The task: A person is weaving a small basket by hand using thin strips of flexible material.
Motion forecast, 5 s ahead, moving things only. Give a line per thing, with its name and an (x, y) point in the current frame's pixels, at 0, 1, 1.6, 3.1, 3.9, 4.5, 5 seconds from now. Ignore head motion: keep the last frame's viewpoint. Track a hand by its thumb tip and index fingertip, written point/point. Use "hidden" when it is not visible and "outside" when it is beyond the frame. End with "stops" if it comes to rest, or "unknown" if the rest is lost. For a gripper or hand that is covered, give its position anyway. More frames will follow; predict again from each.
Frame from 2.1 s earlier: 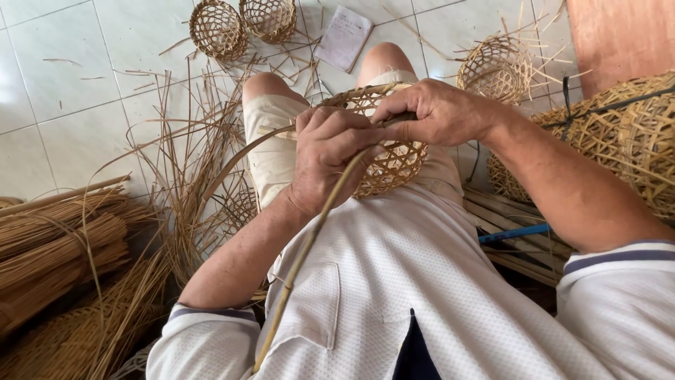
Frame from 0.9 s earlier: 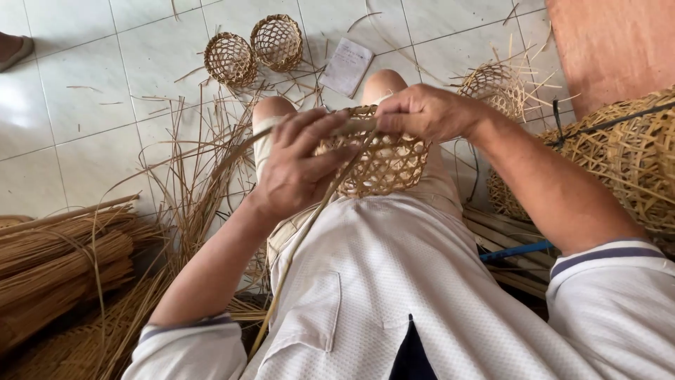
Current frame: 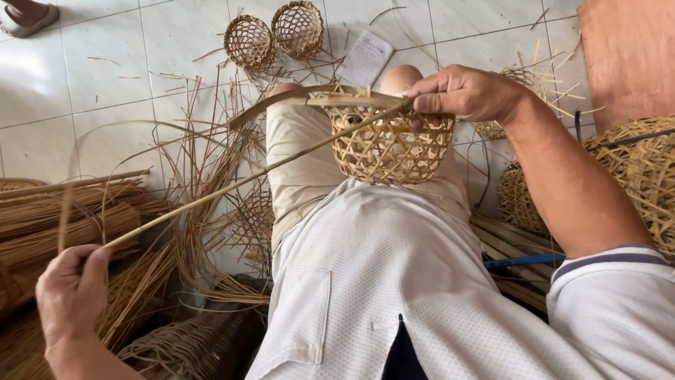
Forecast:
small open-weave basket with rim band: (391, 137) (393, 135) (394, 136) (404, 149) (401, 153) (395, 139) (385, 141)
long thin binding strip: (227, 190) (255, 165) (239, 66) (315, 234) (262, 185) (396, 92) (382, 116)
unfinished woven basket with long loose strands: (253, 216) (253, 216) (253, 216) (253, 216) (253, 216) (253, 216) (179, 179)
left hand: (104, 252)/(103, 252) (260, 267)/(255, 272) (265, 269)/(266, 263) (384, 158)/(381, 150) (398, 160)/(397, 150) (274, 176)/(271, 165) unknown
right hand: (416, 107)/(405, 123) (418, 101)/(411, 122) (417, 101)/(412, 123) (382, 116)/(398, 137) (387, 125)/(384, 144) (423, 123)/(409, 137) (408, 125)/(412, 138)

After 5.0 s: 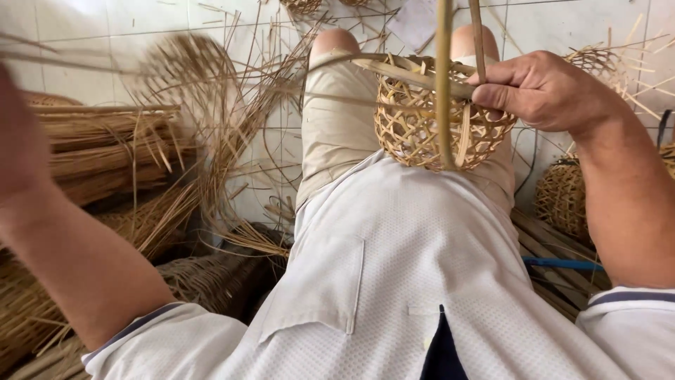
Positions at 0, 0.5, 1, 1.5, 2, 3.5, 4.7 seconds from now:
small open-weave basket with rim band: (441, 114) (441, 119) (433, 127) (432, 133) (436, 124) (440, 140) (443, 149)
long thin binding strip: (444, 84) (448, 76) (380, 144) (377, 176) (465, 212) (269, 36) outside
unfinished woven basket with long loose strands: (211, 116) (115, 47) (269, 121) stops
right hand: (474, 99)/(472, 115) (474, 105)/(452, 109) (456, 116)/(455, 130) (462, 132)/(446, 140) (460, 138)/(437, 133) (475, 143)/(446, 141) (473, 142)/(452, 152)

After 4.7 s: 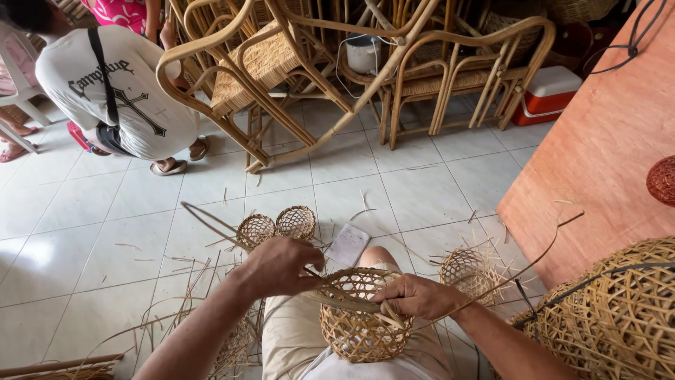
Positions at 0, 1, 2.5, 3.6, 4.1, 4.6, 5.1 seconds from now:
long thin binding strip: (216, 224) (194, 269) (177, 224) (283, 245) (278, 243) stops
left hand: (321, 279)/(319, 269) (90, 308)/(82, 319) (319, 289)/(328, 287) (269, 308)/(277, 299) (301, 339)/(300, 334) (296, 335)/(295, 332) (297, 333)/(295, 332)

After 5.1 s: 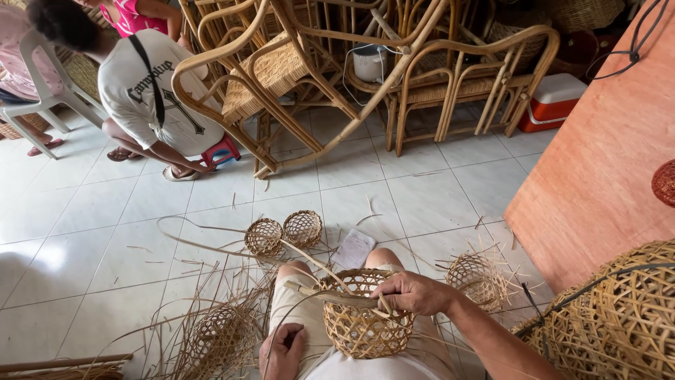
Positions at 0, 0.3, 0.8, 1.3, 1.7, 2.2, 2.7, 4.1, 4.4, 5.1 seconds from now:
small open-weave basket with rim band: (366, 315) (365, 315) (363, 311) (358, 307) (360, 304) (358, 297) (361, 300) (366, 300) (369, 298) (375, 308)
long thin binding strip: (283, 243) (283, 245) (297, 253) (320, 273) (292, 248) (336, 277) (315, 243) (328, 246) (328, 250) (327, 260)
left hand: (304, 331)/(301, 330) (304, 336)/(303, 331) (250, 366)/(265, 354) (309, 268)/(316, 264) (340, 295)/(344, 296) (321, 263)/(318, 259) (331, 276)/(326, 278) (228, 242)/(225, 249) unknown
right hand: (378, 302)/(374, 315) (377, 304)/(375, 316) (376, 297)/(368, 308) (376, 305)/(363, 305) (380, 313)/(364, 311) (374, 313)/(359, 302) (378, 316)/(363, 305) (391, 319)/(377, 315) (385, 309)/(368, 306) (378, 288)/(369, 293)

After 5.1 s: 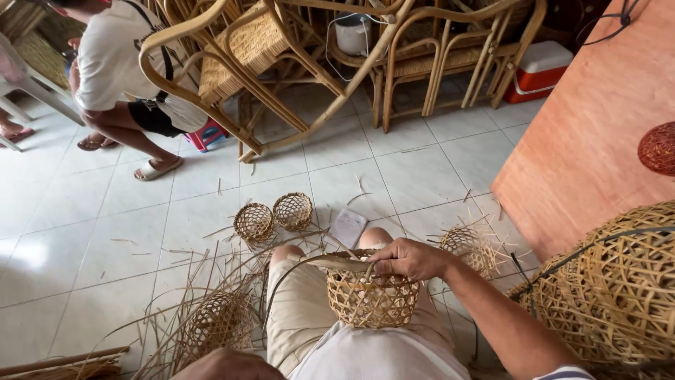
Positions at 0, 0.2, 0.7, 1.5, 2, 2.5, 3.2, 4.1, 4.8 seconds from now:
long thin binding strip: (319, 243) (319, 247) (319, 218) (293, 201) (222, 173) (193, 171) (169, 192) (177, 198) (216, 181)
left hand: outside (305, 328)/(311, 307) (371, 292)/(361, 272) (358, 266)/(341, 272) (352, 269)/(340, 273) (355, 268)/(339, 272) (352, 272)/(346, 275) (355, 267)/(346, 274) (359, 264)/(352, 263)
right hand: (374, 270)/(364, 275) (367, 273)/(358, 278) (360, 280)/(371, 288) (361, 282)/(359, 290) (362, 283)/(354, 287) (363, 283)/(349, 284) (363, 283)/(356, 288) (362, 286)/(360, 293) (365, 286)/(367, 294)

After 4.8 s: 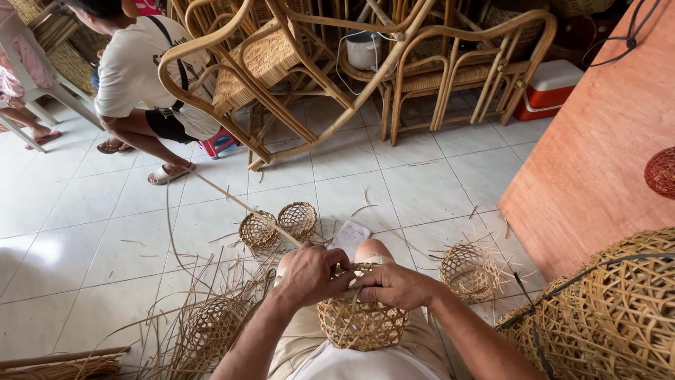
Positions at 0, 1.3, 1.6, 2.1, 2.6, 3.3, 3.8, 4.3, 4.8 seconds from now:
long thin binding strip: (216, 188) (172, 219) (165, 219) (164, 216) (164, 217) (168, 213) (163, 218) (181, 205) (179, 206)
left hand: (352, 274)/(345, 273) (341, 297)/(334, 292) (343, 300)/(337, 289) (343, 299)/(335, 290) (344, 298)/(338, 288) (351, 289)/(337, 292) (348, 307)/(337, 289) (341, 283)/(340, 279) (337, 283)/(340, 281)
right hand: (355, 296)/(357, 304) (351, 298)/(346, 299) stops

